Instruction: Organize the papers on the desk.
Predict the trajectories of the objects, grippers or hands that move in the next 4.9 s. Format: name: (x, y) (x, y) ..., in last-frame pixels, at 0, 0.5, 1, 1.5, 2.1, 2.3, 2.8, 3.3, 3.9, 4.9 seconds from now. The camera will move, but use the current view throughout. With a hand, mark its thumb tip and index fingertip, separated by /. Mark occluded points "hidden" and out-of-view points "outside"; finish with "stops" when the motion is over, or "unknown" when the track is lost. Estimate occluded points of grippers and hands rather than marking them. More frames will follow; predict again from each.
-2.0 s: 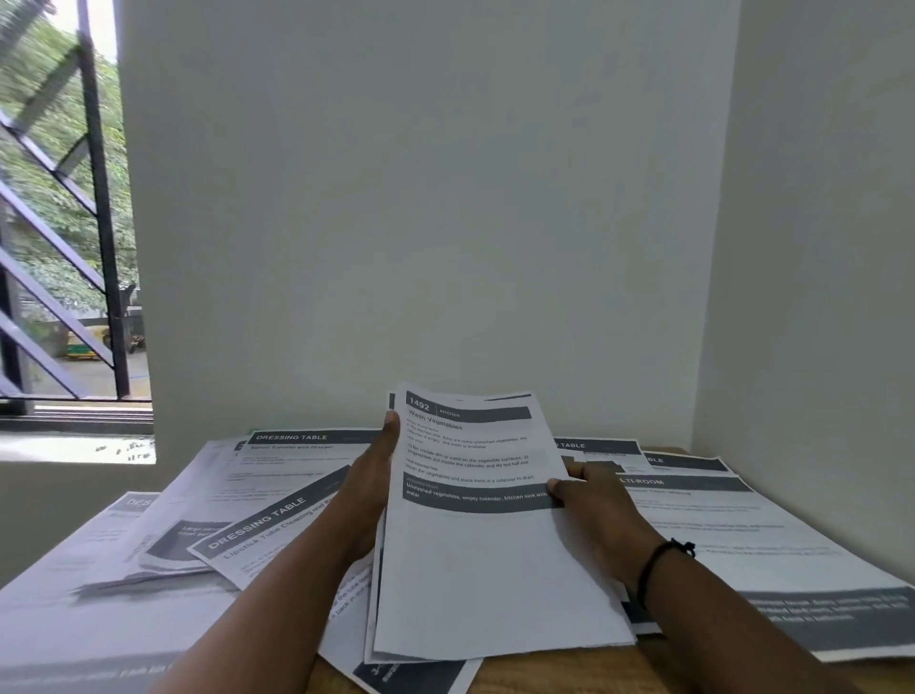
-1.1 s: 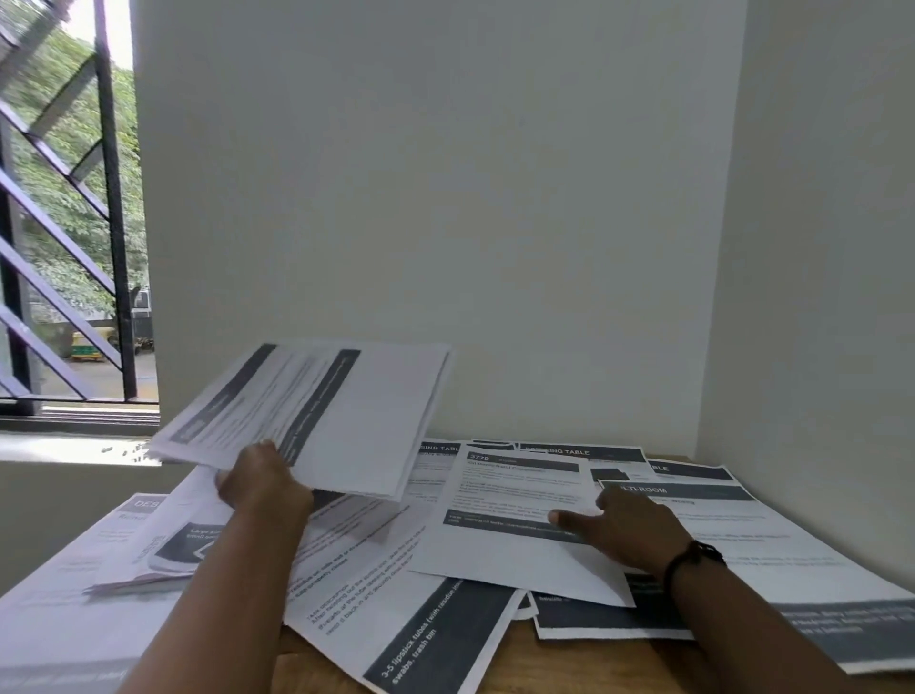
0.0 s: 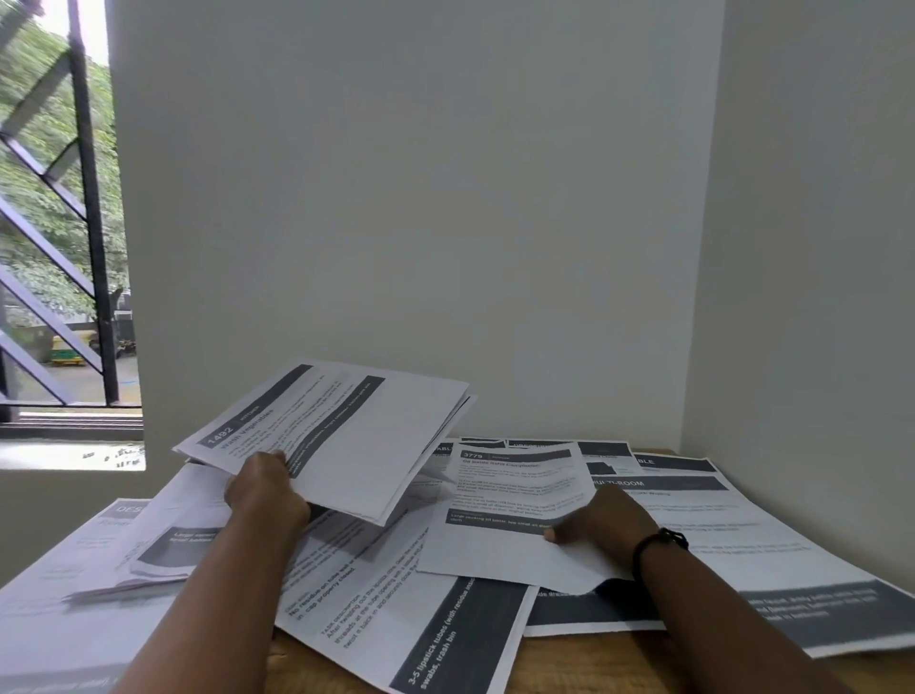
stack of printed kitchen task sheets: (340, 434) (386, 440) (354, 585) (459, 496) (539, 448) (537, 445) (537, 478) outside outside hidden
kitchen sheet 3779 (oil bottle refill): (512, 512) (641, 367) (461, 532) (459, 482) (539, 448) (537, 445) (537, 478) outside outside hidden
left hand: (292, 460)/(270, 455) (346, 457)/(353, 456) (371, 466)/(378, 490) (401, 427)/(403, 416) (498, 455)/(474, 431) (487, 471)/(480, 463) (501, 525)/(516, 517) (826, 597)/(751, 525) (757, 600)/(745, 525) unknown
right hand: (539, 543)/(567, 525) (654, 414)/(671, 435) (540, 510)/(551, 518) (519, 453)/(534, 451) (574, 472)/(583, 463) (574, 483)/(580, 484) (593, 564)/(598, 535) outside outside unknown

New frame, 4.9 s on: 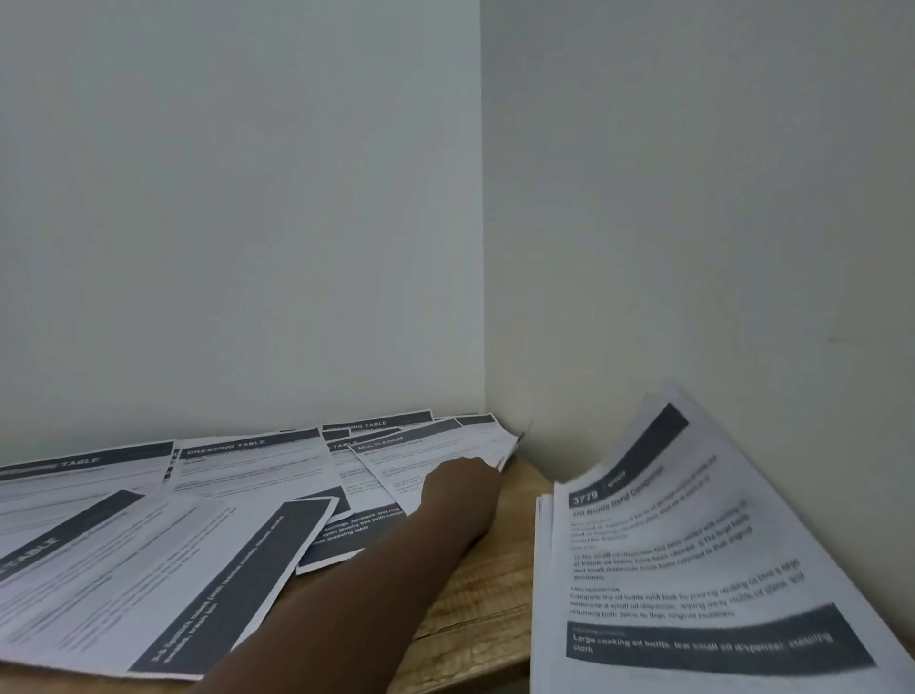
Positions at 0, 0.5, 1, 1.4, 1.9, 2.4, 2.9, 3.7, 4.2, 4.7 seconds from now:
stack of printed kitchen task sheets: hidden hidden hidden (490, 477) (501, 466) (550, 497) hidden hidden hidden hidden
Multi-Room printed sheet: hidden hidden hidden (383, 428) (417, 440) (459, 475) (436, 480) stops
Dressing Table sheet (lipstick tubes): (129, 580) (129, 580) (129, 580) (129, 580) (129, 580) (129, 580) (129, 580) (204, 575) (196, 454) (4, 477)
Dressing Table sheet (jewelry polishing): (257, 469) (257, 469) (257, 469) (257, 469) (257, 469) (257, 469) (257, 469) (257, 469) (257, 469) (239, 499)

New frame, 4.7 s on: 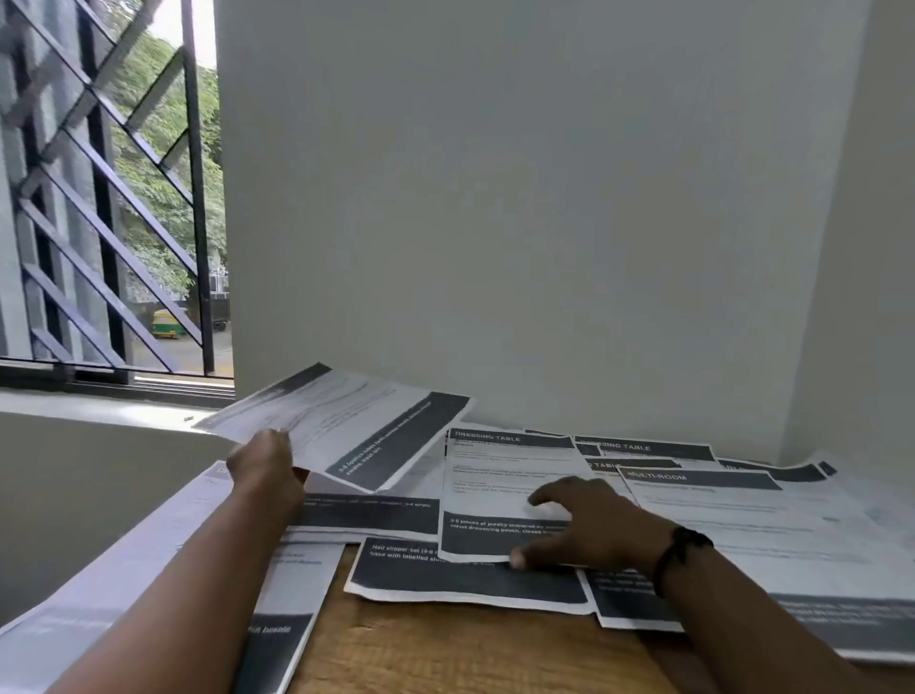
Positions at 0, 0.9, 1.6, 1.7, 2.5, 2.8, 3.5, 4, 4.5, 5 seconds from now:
Dressing Table sheet (lipstick tubes): (343, 422) (391, 523) hidden hidden hidden hidden hidden hidden hidden hidden
Dressing Table sheet (jewelry polishing): (512, 494) (483, 459) (334, 409) (333, 403) (329, 387) (383, 394) hidden hidden hidden hidden
Dressing Table sheet (serum bottle): (379, 494) (379, 494) (379, 494) (379, 494) (376, 480) (543, 397) (429, 522) (421, 501) (430, 491) (424, 460)
left hand: (285, 433)/(290, 426) (368, 455)/(370, 466) (275, 410)/(274, 418) (270, 422)/(273, 423) (254, 402)/(270, 391) (340, 418)/(350, 422) (382, 437)/(391, 474) (362, 449)/(355, 432) (366, 431)/(369, 422) (368, 448)/(374, 428)
right hand: (511, 567)/(526, 504) (475, 505)/(448, 497) (480, 490)/(482, 498) (441, 518)/(447, 514) (430, 449)/(429, 465) (644, 385)/(641, 387) (457, 606)/(449, 588) (541, 492)/(529, 497) (490, 473)/(517, 459) (522, 444)/(501, 456)

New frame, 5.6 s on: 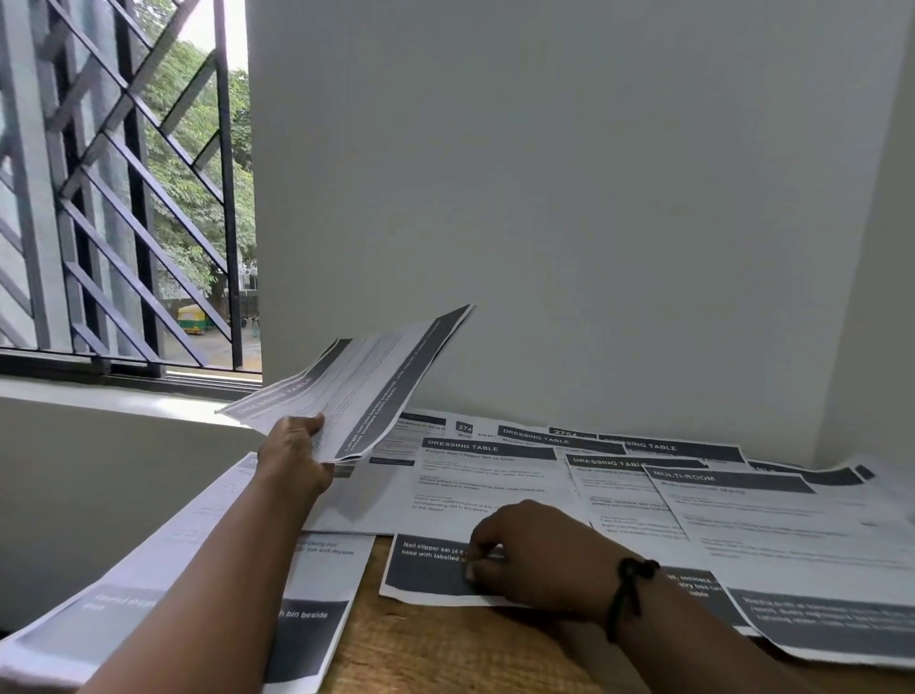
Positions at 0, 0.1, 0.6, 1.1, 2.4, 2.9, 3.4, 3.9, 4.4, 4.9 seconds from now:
Multi-Room printed sheet: (783, 548) (783, 548) (783, 548) (783, 548) (783, 548) (783, 548) (775, 544) (695, 529) (713, 538) (719, 547)
Dressing Table sheet (serum bottle): (350, 386) (349, 384) (372, 392) (371, 404) hidden hidden hidden hidden hidden hidden
Dressing Table sheet (nail clipper set): (486, 508) (485, 508) (488, 507) (504, 510) (443, 518) (455, 508) (463, 507) (414, 541) (385, 545) (372, 523)
Dressing Table sheet (pack jewelry): (636, 522) (636, 522) (636, 522) (636, 522) (636, 522) (632, 526) (590, 469) (502, 530) (482, 514) (463, 478)
left hand: (328, 415)/(327, 420) (329, 414)/(328, 419) (341, 412)/(332, 412) (335, 411)/(317, 410) (407, 458)/(405, 463) (391, 471)/(395, 466) (393, 461)/(388, 418) (432, 470)/(433, 467) (400, 443)/(412, 438) (377, 417)/(386, 410)
right hand: (458, 568)/(465, 557) (446, 580)/(458, 546) (432, 589)/(455, 538) (409, 550)/(438, 553) (398, 506)/(414, 524) (593, 519)/(607, 522) (569, 466)/(573, 478) (450, 482)/(453, 504) (566, 518)/(586, 511) (534, 473)/(561, 467)

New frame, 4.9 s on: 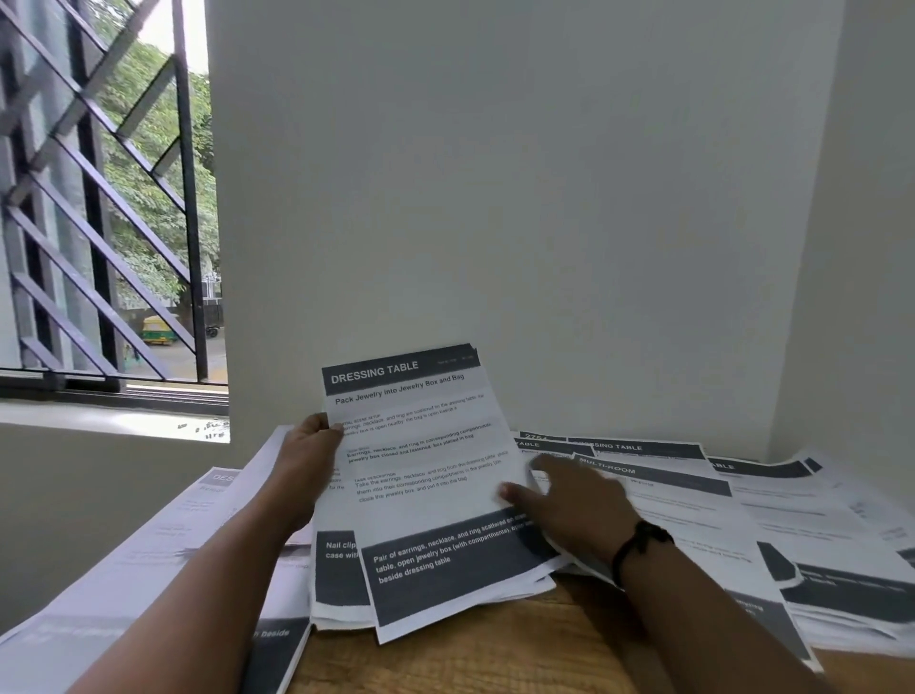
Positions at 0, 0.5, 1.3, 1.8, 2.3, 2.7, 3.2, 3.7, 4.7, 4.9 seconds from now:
Multi-Room printed sheet: (672, 544) (695, 548) (695, 548) (745, 552) (735, 542) (744, 538) (742, 536) (742, 536) (693, 549) (683, 547)
Dressing Table sheet (pack jewelry): (426, 486) (440, 494) (338, 423) (321, 419) (397, 467) (400, 479) (366, 551) (334, 557) (353, 499) (343, 476)
Dressing Table sheet (eyebrow pencil): (540, 455) (532, 471) (521, 494) (567, 525) (564, 489) (574, 474) (464, 507) (438, 504) (391, 417) (355, 404)
Dressing Table sheet (compact powder): (640, 452) (640, 452) (640, 452) (640, 452) (640, 452) (640, 452) (640, 452) (646, 459) (527, 471) (529, 469)
left hand: (342, 428)/(352, 421) (354, 411)/(344, 386) (298, 425)/(285, 426) (277, 427)/(261, 423) (340, 444)/(334, 423) (341, 460)/(338, 442) (390, 435)/(382, 444) (381, 467)/(379, 422) (319, 418)/(317, 390) (294, 420)/(288, 395)
right hand: (499, 479)/(527, 472) (515, 434)/(507, 436) (530, 527)/(568, 536) (539, 538)/(589, 523) (526, 546)/(534, 538) (569, 455)/(578, 466) (380, 519)/(394, 535) (591, 497)/(602, 509) (535, 508)/(562, 499) (497, 517)/(515, 516)

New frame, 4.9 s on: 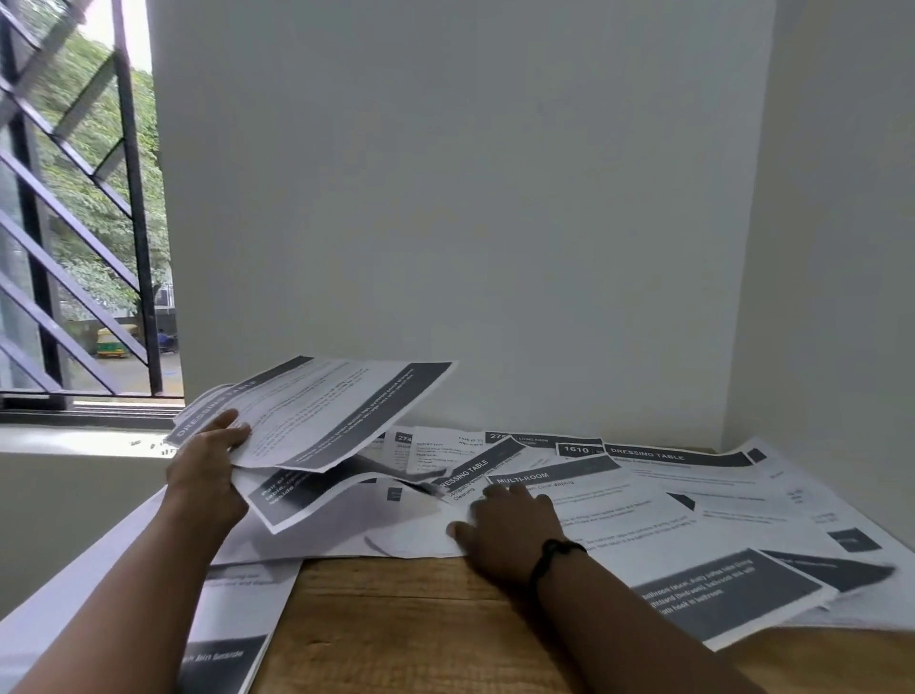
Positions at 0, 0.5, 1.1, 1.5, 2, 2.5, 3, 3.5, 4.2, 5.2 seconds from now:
Multi-Room printed sheet: (636, 537) (638, 543) (655, 553) (655, 556) (664, 554) (658, 543) (556, 546) (686, 553) stops
Dressing Table sheet (pack jewelry): (300, 486) (249, 557) (240, 568) (239, 571) (273, 573) (309, 574) (351, 576) (316, 544) (262, 584) hidden
Dressing Table sheet (eyebrow pencil): (315, 412) (379, 477) (358, 509) (358, 510) (333, 506) (374, 517) (388, 556) (354, 516) (311, 560) (321, 558)
Dressing Table sheet (compact powder): (489, 469) (488, 473) (488, 477) (488, 479) (491, 480) (488, 429) (423, 427) (394, 423) (435, 538) (442, 508)
left hand: (250, 431)/(244, 406) (308, 463)/(318, 434) (301, 464)/(313, 436) (301, 464)/(314, 434) (275, 460)/(289, 429) (321, 459)/(336, 433) (421, 447)/(410, 474) (303, 413)/(307, 417) (340, 439)/(345, 454) (369, 427)/(362, 413)
right hand: (462, 518)/(481, 516) (475, 509)/(487, 513) (483, 517)/(490, 507) (471, 509)/(490, 512) (455, 514)/(492, 516) (517, 417)/(511, 435) (390, 472)/(383, 476) (459, 495)/(484, 525) (509, 469)/(536, 450) (486, 457)/(467, 468)

